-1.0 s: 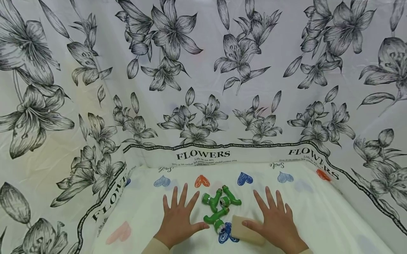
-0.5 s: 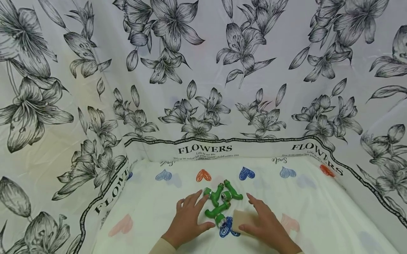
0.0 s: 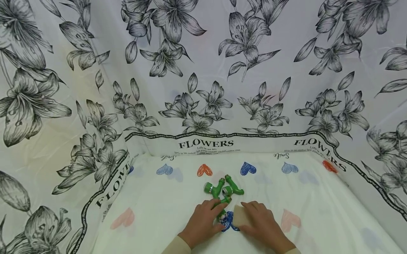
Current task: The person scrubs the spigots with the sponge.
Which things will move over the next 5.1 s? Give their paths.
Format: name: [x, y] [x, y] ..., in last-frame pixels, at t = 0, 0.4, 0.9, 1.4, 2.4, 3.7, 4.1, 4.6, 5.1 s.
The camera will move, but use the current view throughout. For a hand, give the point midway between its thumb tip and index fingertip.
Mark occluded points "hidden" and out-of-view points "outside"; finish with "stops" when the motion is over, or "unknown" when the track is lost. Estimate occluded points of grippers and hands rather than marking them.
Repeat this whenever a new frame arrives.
green plastic spigot: [222, 207] [222, 204] [224, 202] [217, 202] [218, 201] [219, 198] [218, 198] [221, 200] [227, 208]
beige sponge: [241, 217] [242, 216] [250, 204] [247, 199] [231, 204] [228, 207] [226, 208] [232, 204] [241, 198]
left hand: [222, 217] [224, 220] [222, 219] [212, 201] [215, 199] [215, 199] [214, 198] [216, 201] [217, 202]
right hand: [235, 216] [236, 216] [245, 203] [241, 197] [225, 202] [222, 208] [220, 209] [226, 205] [236, 197]

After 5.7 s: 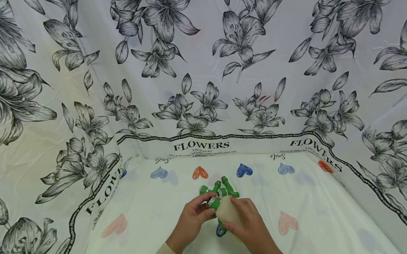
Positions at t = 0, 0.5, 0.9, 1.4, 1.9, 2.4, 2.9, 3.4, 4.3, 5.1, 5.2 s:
green plastic spigot: [216, 205] [213, 203] [216, 204] [219, 209] [222, 210] [220, 208] [218, 207] [217, 206] [224, 208] [219, 204] [218, 205]
beige sponge: [228, 212] [228, 214] [233, 213] [238, 209] [244, 203] [238, 208] [234, 215] [233, 216] [244, 205] [233, 216] [231, 216]
right hand: [222, 212] [222, 213] [228, 209] [230, 204] [237, 199] [231, 203] [229, 208] [227, 210] [239, 197] [229, 207] [227, 208]

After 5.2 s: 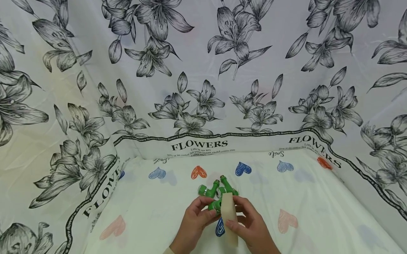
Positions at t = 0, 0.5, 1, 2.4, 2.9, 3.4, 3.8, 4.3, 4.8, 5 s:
green plastic spigot: [216, 205] [217, 203] [220, 209] [215, 201] [216, 202] [221, 209] [224, 209] [222, 209] [215, 201] [213, 200]
beige sponge: [229, 216] [230, 210] [235, 208] [228, 214] [228, 213] [235, 208] [242, 204] [238, 208] [227, 214] [226, 215]
left hand: [211, 206] [217, 215] [218, 217] [217, 214] [217, 214] [219, 216] [219, 218] [219, 217] [215, 209] [214, 207]
right hand: [225, 208] [224, 207] [229, 203] [222, 209] [221, 209] [229, 202] [236, 198] [233, 200] [220, 211] [220, 212]

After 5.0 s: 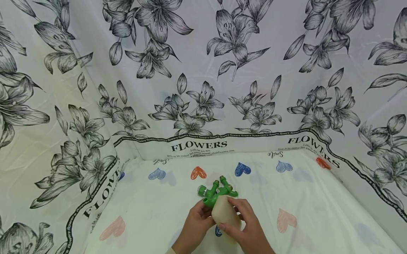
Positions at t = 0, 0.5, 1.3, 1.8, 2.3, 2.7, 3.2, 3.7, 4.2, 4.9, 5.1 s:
beige sponge: [225, 214] [227, 216] [236, 213] [229, 217] [226, 218] [230, 217] [231, 213] [228, 220] [226, 221] [234, 212] [233, 211]
right hand: [219, 212] [220, 212] [229, 204] [223, 210] [219, 213] [222, 208] [225, 205] [221, 209] [218, 213] [227, 204] [226, 204]

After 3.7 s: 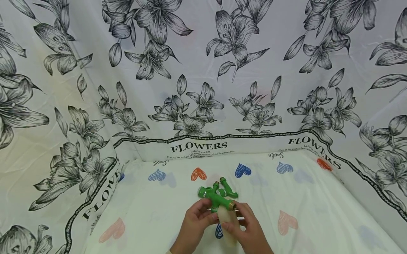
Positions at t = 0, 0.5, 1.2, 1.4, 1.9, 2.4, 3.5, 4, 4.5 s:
beige sponge: [228, 222] [226, 223] [234, 213] [233, 213] [226, 221] [226, 221] [226, 221] [226, 222] [230, 216]

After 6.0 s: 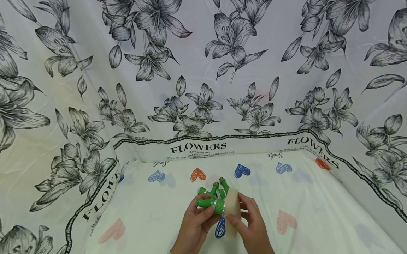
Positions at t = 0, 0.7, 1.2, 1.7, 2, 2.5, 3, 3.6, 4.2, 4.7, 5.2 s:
green plastic spigot: [213, 204] [212, 203] [210, 202] [213, 206] [214, 205] [205, 200] [168, 192] [134, 209] [135, 213] stops
beige sponge: [232, 207] [230, 212] [227, 215] [235, 209] [234, 210] [222, 217] [233, 211] [239, 213] stops
left hand: [207, 202] [207, 202] [206, 200] [207, 203] [208, 203] [200, 195] [165, 194] [132, 215] [145, 200] [180, 183] [200, 185]
right hand: [228, 203] [226, 206] [223, 210] [231, 202] [229, 204] [219, 212] [229, 208] [234, 208] stops

